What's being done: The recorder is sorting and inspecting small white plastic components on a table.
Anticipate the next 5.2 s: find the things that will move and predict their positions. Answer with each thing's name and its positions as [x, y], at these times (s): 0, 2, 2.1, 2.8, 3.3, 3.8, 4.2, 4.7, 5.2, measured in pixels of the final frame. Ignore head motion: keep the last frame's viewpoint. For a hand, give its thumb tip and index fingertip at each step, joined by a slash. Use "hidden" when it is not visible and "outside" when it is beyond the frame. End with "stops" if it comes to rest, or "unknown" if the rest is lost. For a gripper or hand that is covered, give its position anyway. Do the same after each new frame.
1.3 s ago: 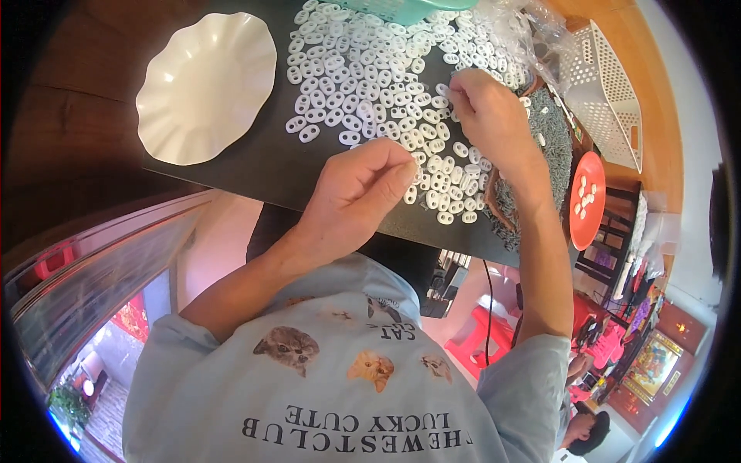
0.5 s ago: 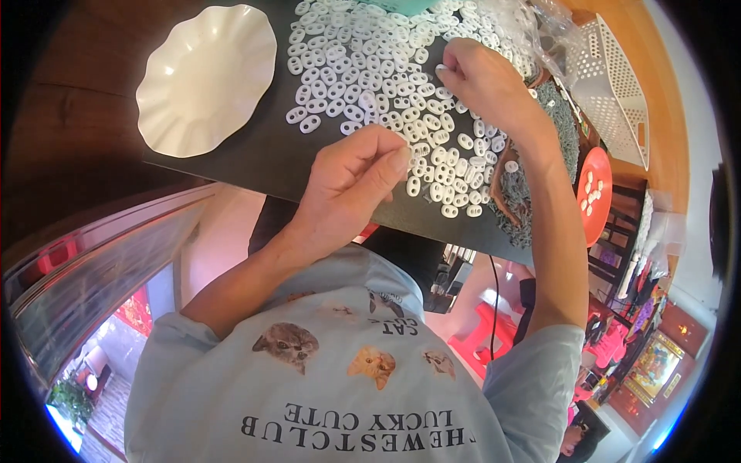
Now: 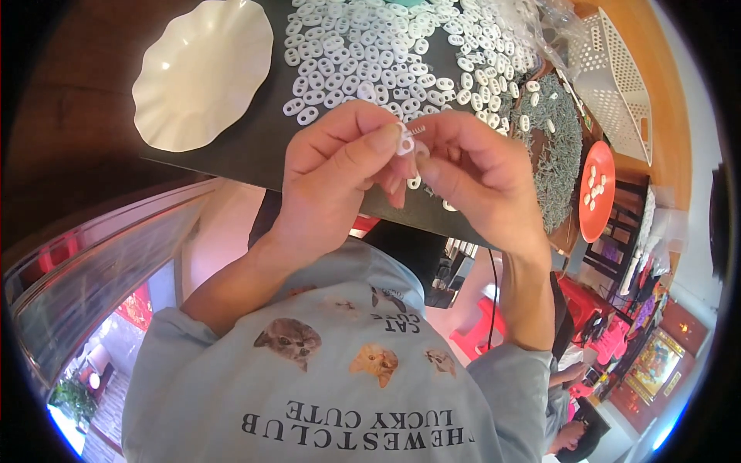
small white plastic plunger insert: [404, 142] hidden hidden hidden hidden [431, 187] hidden hidden hidden
tiny metal spring: [417, 130] hidden hidden hidden hidden [439, 188] hidden hidden hidden
right hand: [423, 166]/[412, 136] [457, 177]/[455, 182] [457, 176]/[455, 182] [457, 174]/[455, 184] [459, 168]/[453, 181] [466, 169]/[451, 182] [463, 174]/[452, 185] [453, 176]/[452, 183] [453, 174]/[454, 181]

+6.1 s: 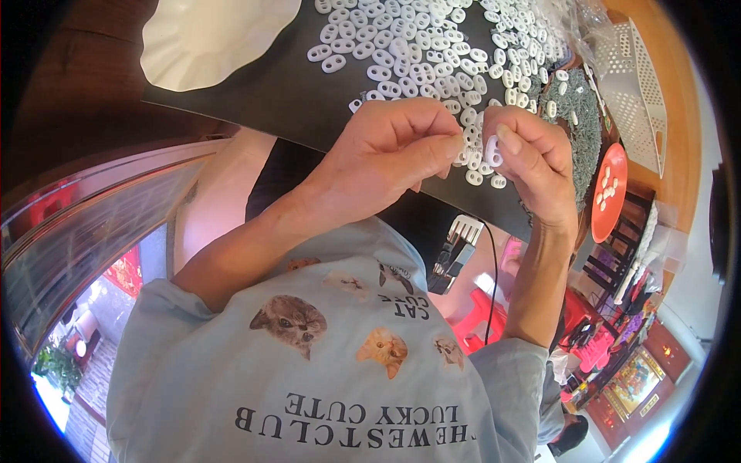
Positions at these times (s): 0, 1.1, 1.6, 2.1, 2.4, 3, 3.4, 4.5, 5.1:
white oval two-hole plastic shell: [493, 152] [499, 156] [488, 153] [478, 141] [479, 141] [471, 151] [467, 155] [479, 171] [490, 180]
left hand: [457, 145]/[455, 160] [467, 151]/[467, 164] [475, 151]/[471, 167] [468, 132]/[475, 144] [457, 128]/[470, 141] [464, 140]/[465, 154] [457, 143]/[459, 160] [472, 162]/[470, 175] [481, 173]/[481, 189]
right hand: [498, 136]/[488, 149] [503, 138]/[490, 154] [494, 137]/[485, 148] [474, 140]/[490, 138] [463, 159]/[485, 132] [463, 169]/[474, 136] [461, 169]/[474, 139] [466, 193]/[481, 158] [476, 190]/[494, 167]

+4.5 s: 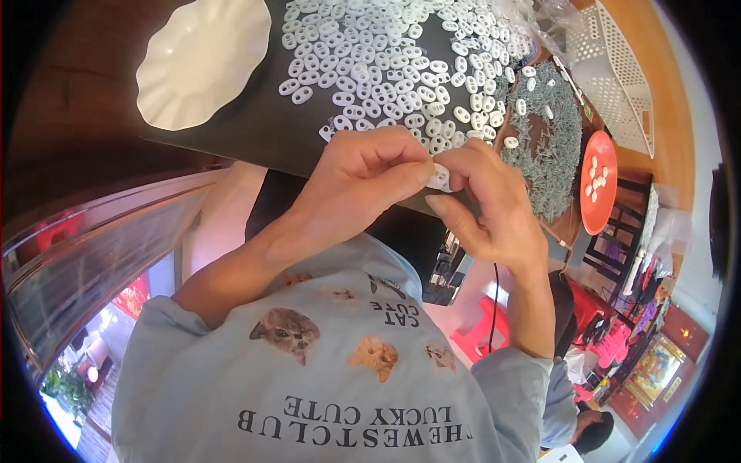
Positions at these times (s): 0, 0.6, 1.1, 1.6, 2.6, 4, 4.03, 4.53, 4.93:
white oval two-hole plastic shell: [439, 177] [452, 185] [595, 166] hidden hidden hidden hidden hidden hidden
left hand: [428, 170]/[429, 182] [440, 179]/[443, 194] [393, 154]/[394, 152] [394, 151]/[394, 149] [394, 156]/[396, 154] [399, 139]/[402, 137] [398, 135]/[403, 139] [397, 138]/[400, 139] [401, 132]/[405, 125]
right hand: [433, 200]/[440, 165] [444, 196]/[455, 172] [598, 177]/[596, 180] [450, 67]/[447, 54] [447, 44]/[441, 31] [414, 145]/[415, 153] [413, 146]/[419, 152] [480, 88]/[478, 76] [459, 53]/[447, 38]

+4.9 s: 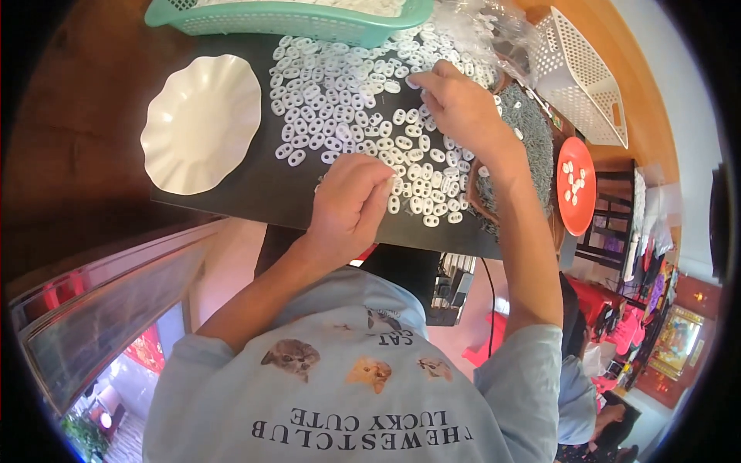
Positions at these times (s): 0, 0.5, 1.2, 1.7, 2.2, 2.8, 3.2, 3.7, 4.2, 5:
small white plastic plunger insert: [394, 177] [393, 183] [389, 182] [401, 186] [400, 183] [398, 186] [400, 186] [399, 184] [398, 185] [404, 166]
left hand: [386, 182]/[389, 176] [385, 190]/[388, 179] [382, 189]/[385, 180] [393, 192]/[393, 187] [396, 192]/[394, 193] [394, 193]/[392, 190] [394, 194]/[393, 189] [391, 193]/[391, 189] [391, 193]/[392, 189] [398, 172]/[410, 160]
right hand: [429, 96]/[417, 84] [423, 82]/[417, 71] [417, 70]/[410, 62] [426, 94]/[422, 81] [443, 119]/[434, 105] [442, 110]/[434, 97] [445, 103]/[438, 93] [434, 110]/[429, 102] [441, 114]/[435, 107] [416, 158]/[419, 152]

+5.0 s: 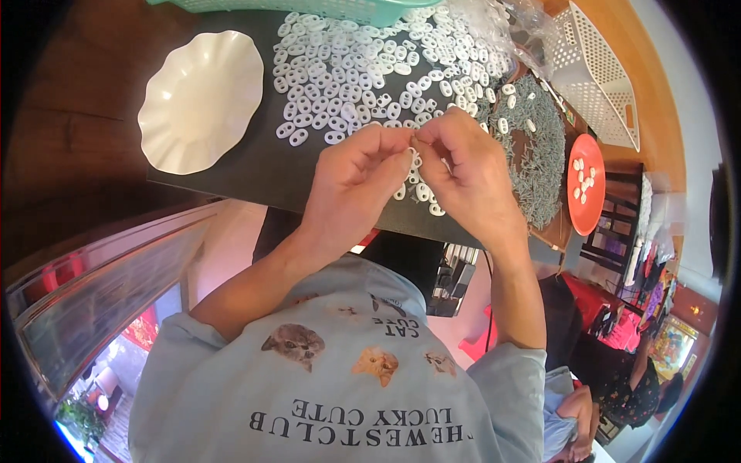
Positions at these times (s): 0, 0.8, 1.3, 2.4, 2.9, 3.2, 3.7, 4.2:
left hand: [405, 156]/[418, 144] [411, 171]/[414, 173] [416, 169]/[418, 174] [388, 161]/[391, 169] [382, 161]/[384, 173] [382, 156]/[385, 167] [379, 153]/[383, 163] [384, 152]/[390, 161]
right hand: [425, 143]/[429, 136] [439, 156]/[443, 162] [433, 153]/[440, 162] [432, 105]/[433, 101] [420, 91]/[417, 81] [416, 93]/[418, 82] [419, 93]/[418, 84] [430, 114]/[422, 114]

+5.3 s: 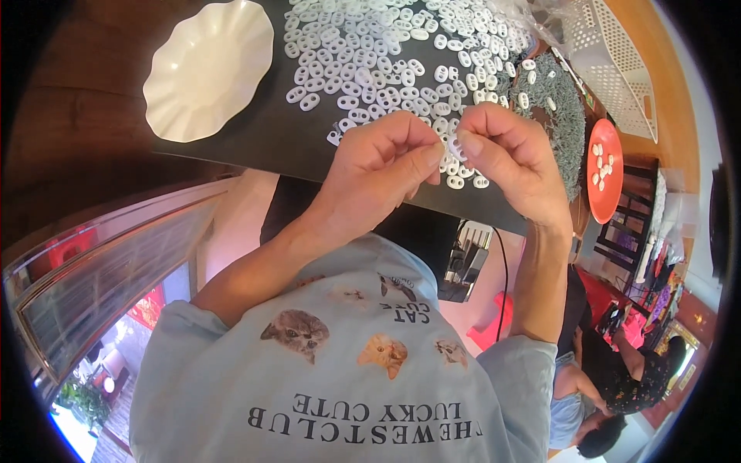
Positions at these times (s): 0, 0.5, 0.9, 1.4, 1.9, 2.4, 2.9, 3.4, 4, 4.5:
white oval two-hole plastic shell: [460, 145] [437, 136] [439, 154] [449, 160] [446, 167] [442, 162] [439, 164] [441, 172] [439, 183] hidden
left hand: [435, 150]/[439, 159] [420, 140]/[427, 150] [417, 144]/[430, 154] [442, 147]/[443, 163] [438, 152]/[440, 167] [433, 148]/[438, 165] [431, 151]/[435, 168] [434, 159]/[429, 179] [432, 168]/[424, 190] [425, 183]/[411, 199]
right hand: [462, 144]/[460, 148] [435, 153]/[443, 136] [436, 168]/[440, 137] [446, 178]/[453, 150] [442, 177]/[450, 155] [437, 178]/[447, 147] [433, 179]/[443, 146] [439, 183]/[443, 157] [424, 197]/[450, 183] [430, 204]/[440, 184]

